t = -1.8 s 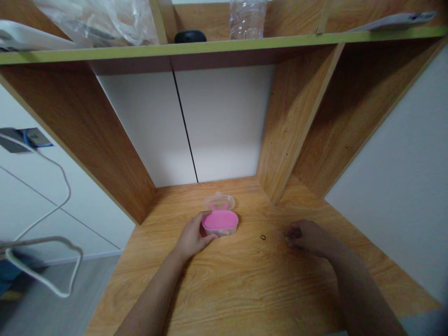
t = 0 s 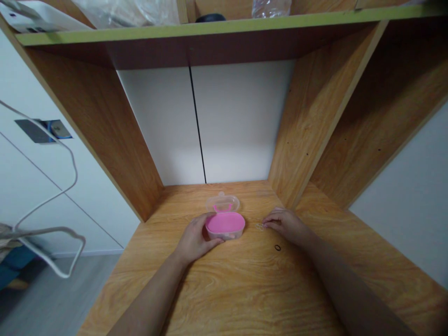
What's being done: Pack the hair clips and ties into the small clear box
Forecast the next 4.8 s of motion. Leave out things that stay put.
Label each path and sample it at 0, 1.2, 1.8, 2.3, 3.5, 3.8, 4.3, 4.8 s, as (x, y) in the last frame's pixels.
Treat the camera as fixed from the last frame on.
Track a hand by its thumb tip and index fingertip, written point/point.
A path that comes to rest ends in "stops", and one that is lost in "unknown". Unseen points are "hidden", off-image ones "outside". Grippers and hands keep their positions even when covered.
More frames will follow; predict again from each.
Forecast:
small pale hair tie: hidden (261, 224) (261, 224) (261, 222) (244, 219) (238, 222) stops
right hand: (264, 224)/(262, 226) (263, 223)/(259, 224) (275, 219)/(270, 219) (263, 219)/(262, 221) (249, 219)/(245, 219) (276, 213)/(275, 215) (273, 219)/(275, 224) (270, 220)/(272, 225)

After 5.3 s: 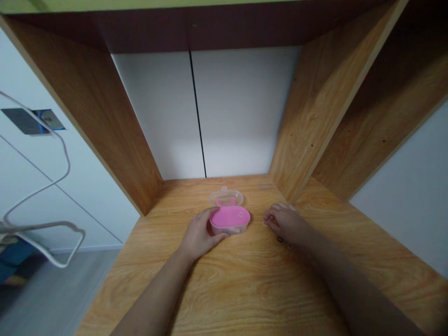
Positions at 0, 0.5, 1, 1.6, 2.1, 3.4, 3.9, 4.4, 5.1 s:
small black hair tie: (280, 239) (280, 239) (280, 239) (280, 239) (280, 239) (280, 239) (267, 229) (255, 219) (225, 223)
small pale hair tie: (265, 221) (251, 213) (243, 223) (241, 222) (241, 222) (243, 223) (243, 223) (243, 222) hidden
small pale hair tie: hidden hidden hidden hidden hidden (249, 208) (233, 215) stops
right hand: (268, 220)/(268, 221) (252, 213)/(252, 215) (255, 209)/(250, 213) (284, 222)/(287, 225) unknown

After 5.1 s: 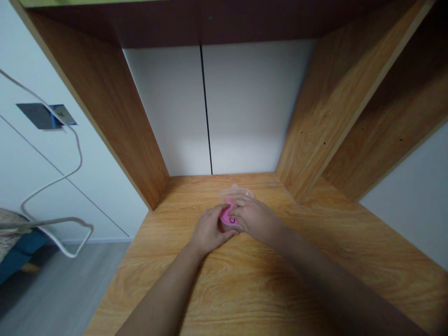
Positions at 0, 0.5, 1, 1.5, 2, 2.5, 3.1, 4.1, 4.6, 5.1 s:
small clear oval box with hinged lid: (234, 218) (239, 218) (240, 217) (240, 217) (240, 217) (239, 218) (241, 217) (281, 189) (287, 191) (292, 193)
pink oval tray insert: (230, 217) (240, 215) (240, 214) (239, 213) (240, 215) (239, 215) (241, 215) (282, 186) (287, 188) (292, 191)
left hand: (236, 233)/(229, 207) (236, 233)/(220, 194) (235, 232)/(215, 192) (237, 234)/(232, 204) (238, 227)/(232, 203) (237, 224)/(231, 203) (238, 228)/(232, 203) (225, 218)/(216, 195) stops
right hand: (232, 218)/(230, 219) (256, 200)/(256, 187) (261, 207)/(252, 199) (251, 219)/(248, 216) (244, 230)/(248, 215) (243, 230)/(247, 215) (245, 230)/(244, 208) (275, 195)/(294, 184) unknown

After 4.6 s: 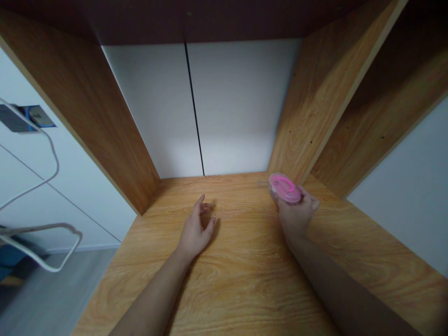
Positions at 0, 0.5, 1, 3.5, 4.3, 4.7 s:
small clear oval box with hinged lid: (277, 191) (283, 193) (282, 194) (243, 199) (224, 215) (224, 214)
pink oval tray insert: (277, 188) (283, 190) (282, 190) (244, 196) (224, 214) (225, 212)
small black hair tie: hidden hidden hidden (236, 197) (222, 220) (224, 219)
left hand: (214, 218)/(205, 196) (214, 218)/(207, 198) (217, 225)/(221, 224) (221, 224)/(213, 202) (228, 232)/(216, 208) (227, 231)/(220, 203)

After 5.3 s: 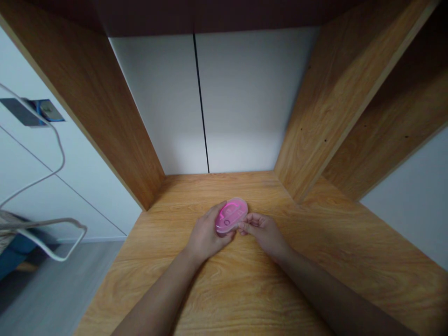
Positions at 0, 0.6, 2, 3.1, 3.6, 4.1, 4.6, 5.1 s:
pink oval tray insert: (231, 215) (229, 216) (238, 220) (238, 220) (238, 219) (250, 211) (268, 197) (264, 200)
small black hair tie: (227, 222) (223, 223) (229, 226) (231, 227) (233, 227) (247, 218) (261, 197) (259, 201)
black snap hair clip: hidden hidden hidden hidden hidden (232, 229) (223, 221) (221, 220)
pale metallic hair clips: hidden hidden hidden hidden hidden (237, 225) (227, 216) (226, 214)
left hand: (233, 231)/(228, 204) (231, 233)/(227, 203) (231, 237)/(226, 204) (234, 239)/(227, 205) (233, 238)/(228, 206) (233, 238)/(228, 204) (228, 229)/(218, 199) (227, 227)/(216, 198)
right hand: (239, 223)/(242, 228) (238, 223)/(241, 227) (242, 230)/(242, 204) (246, 231)/(250, 195) (251, 212)/(246, 200) (262, 201)/(262, 196) (279, 202)/(277, 197) (275, 205)/(272, 201)

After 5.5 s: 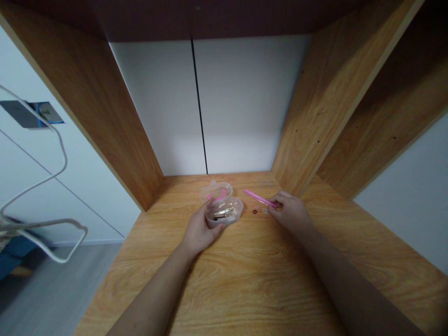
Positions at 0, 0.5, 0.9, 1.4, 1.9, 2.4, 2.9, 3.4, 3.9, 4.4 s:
small clear oval box with hinged lid: (224, 209) (224, 209) (226, 211) (230, 213) (247, 220) (248, 219) (236, 214) (234, 211) (228, 206) (220, 204)
pink oval tray insert: (260, 199) (278, 199) (284, 207) (293, 210) stops
black snap hair clip: (218, 218) (218, 219) (220, 217) (222, 216) (230, 224) (241, 235) stops
black snap hair clip: hidden hidden hidden (225, 219) (235, 230) (247, 243) (247, 243) (247, 243) (247, 243) (245, 240)
pale metallic hair clips: (224, 214) (224, 214) (226, 213) (229, 212) (239, 222) (251, 234) stops
right hand: (271, 204)/(267, 204) (293, 200)/(294, 203) (299, 200)/(300, 202) (251, 215)/(249, 201) (261, 213)/(258, 209) (262, 215)/(259, 213) (259, 209)/(261, 200) (263, 203)/(270, 203) (255, 206)/(249, 205) (248, 252)/(244, 236)

